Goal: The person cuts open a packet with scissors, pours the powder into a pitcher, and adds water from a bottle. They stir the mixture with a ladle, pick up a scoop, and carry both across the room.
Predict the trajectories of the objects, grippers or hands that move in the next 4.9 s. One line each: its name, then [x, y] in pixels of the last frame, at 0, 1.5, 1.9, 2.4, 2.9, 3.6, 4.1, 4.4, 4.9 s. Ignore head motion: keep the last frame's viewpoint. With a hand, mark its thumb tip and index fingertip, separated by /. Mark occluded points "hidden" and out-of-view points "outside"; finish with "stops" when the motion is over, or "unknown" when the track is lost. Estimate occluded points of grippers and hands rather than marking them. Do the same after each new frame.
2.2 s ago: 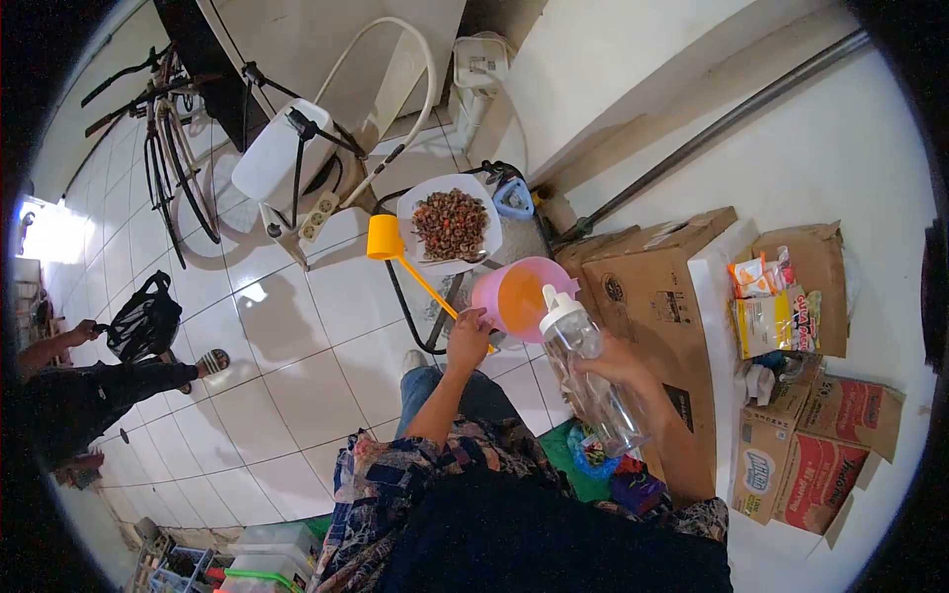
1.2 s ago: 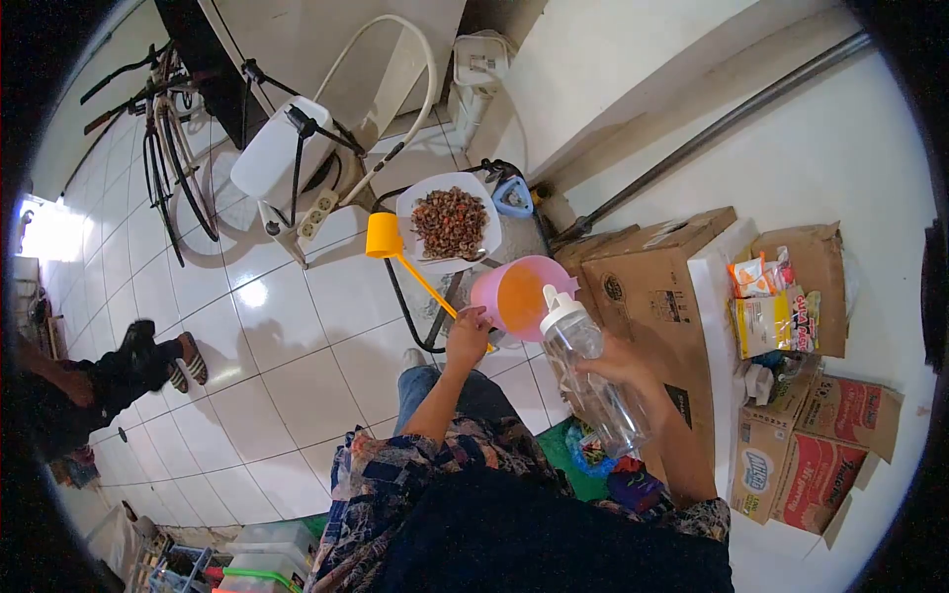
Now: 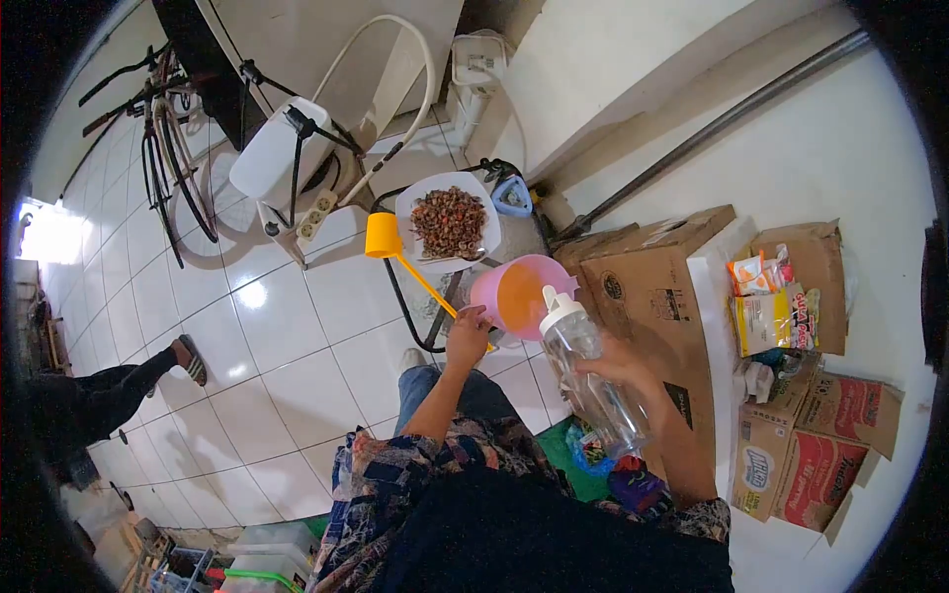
right hand: [577, 367]/[590, 329] [578, 369]/[588, 334] [578, 369]/[590, 338] [577, 365]/[585, 337] [569, 358]/[575, 344] [563, 345]/[575, 336] stops

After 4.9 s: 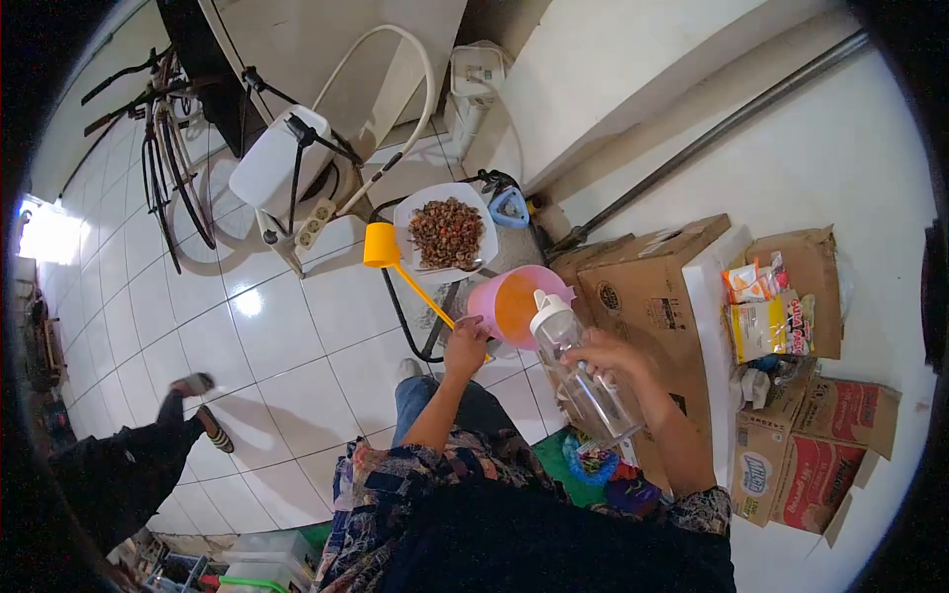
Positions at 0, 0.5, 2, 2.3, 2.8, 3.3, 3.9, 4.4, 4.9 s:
clear water bottle with white lid: [584, 372] [585, 372] [595, 373] [607, 370] [566, 378] [429, 408] [330, 391] [372, 359] [488, 372]
yellow long-handled ladle: [412, 285] [412, 285] [412, 285] [412, 285] [412, 285] [412, 285] [405, 289] [517, 327] [586, 352]
left hand: [486, 326]/[479, 314] [487, 325]/[480, 314] [486, 327]/[480, 314] [487, 325]/[478, 315] [481, 327]/[461, 308] [451, 408]/[400, 376] [344, 393]/[297, 383] [396, 366]/[351, 343] [495, 394]/[479, 328]
right hand: [565, 355]/[579, 344] [568, 359]/[580, 350] [577, 354]/[591, 352] [588, 356]/[600, 349] [563, 375]/[565, 346] [462, 405]/[467, 363] [444, 339]/[446, 325] [550, 420]/[558, 392] [638, 412]/[640, 385]

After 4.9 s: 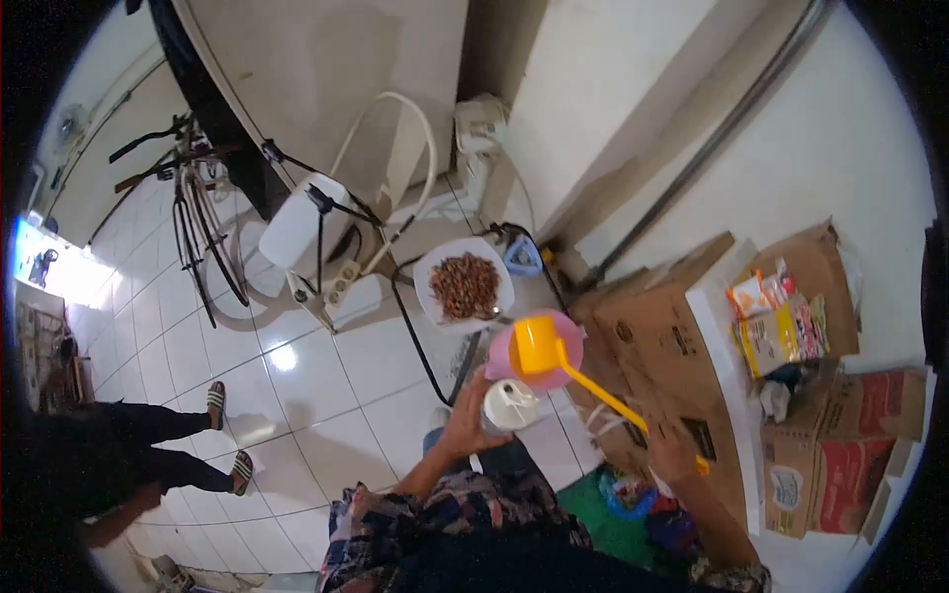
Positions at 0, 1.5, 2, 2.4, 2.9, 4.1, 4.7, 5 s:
yellow long-handled ladle: [590, 385] [583, 372] [578, 358] [579, 375] [579, 356] [575, 352] [570, 371] [583, 365]
right hand: [651, 439]/[651, 413] [620, 394]/[608, 371] [603, 372]/[597, 354] [609, 388]/[604, 381] [602, 366]/[591, 350] [594, 362]/[590, 349] [587, 372]/[585, 372] [603, 379]/[602, 369]

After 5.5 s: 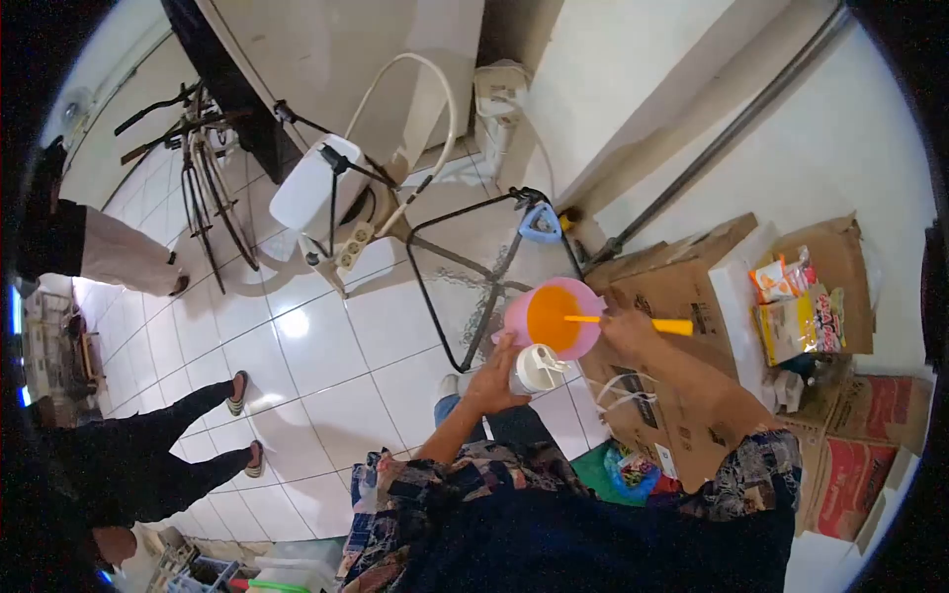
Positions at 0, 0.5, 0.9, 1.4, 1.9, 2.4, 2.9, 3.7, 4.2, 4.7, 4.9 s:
yellow long-handled ladle: [593, 319] [592, 345] [590, 321] [581, 335] [598, 340] [593, 332] [591, 338] [593, 321] [585, 345] [599, 329] [588, 316]
right hand: [608, 328]/[609, 322] [609, 350]/[603, 347] [605, 333]/[606, 324] [590, 330]/[591, 326] [635, 356]/[641, 349] [636, 352]/[626, 332] [613, 347]/[612, 342] [626, 332]/[615, 312] [597, 349]/[602, 359] [627, 347]/[628, 335] [610, 323]/[603, 304]

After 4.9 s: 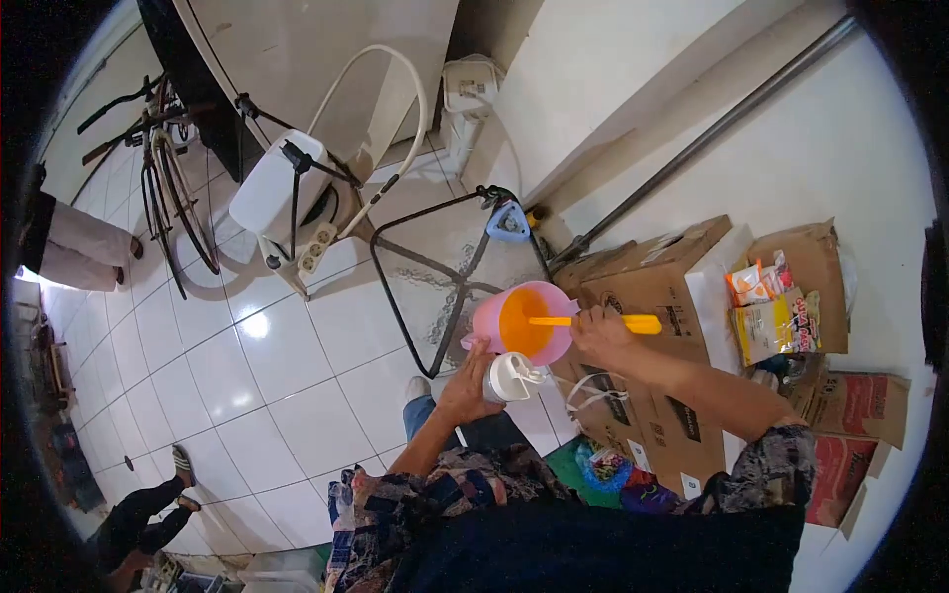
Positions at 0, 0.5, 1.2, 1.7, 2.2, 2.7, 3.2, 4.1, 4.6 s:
yellow long-handled ladle: [564, 322] [556, 349] [562, 327] [560, 354] [573, 343] [560, 339] [572, 347] [557, 346] [571, 339]
right hand: [586, 328]/[579, 310] [573, 349]/[572, 351] [584, 336]/[575, 319] [567, 356]/[567, 358] [595, 357]/[596, 355] [573, 344]/[575, 341] [597, 356]/[592, 357] [568, 347]/[569, 347] [594, 356]/[590, 345]

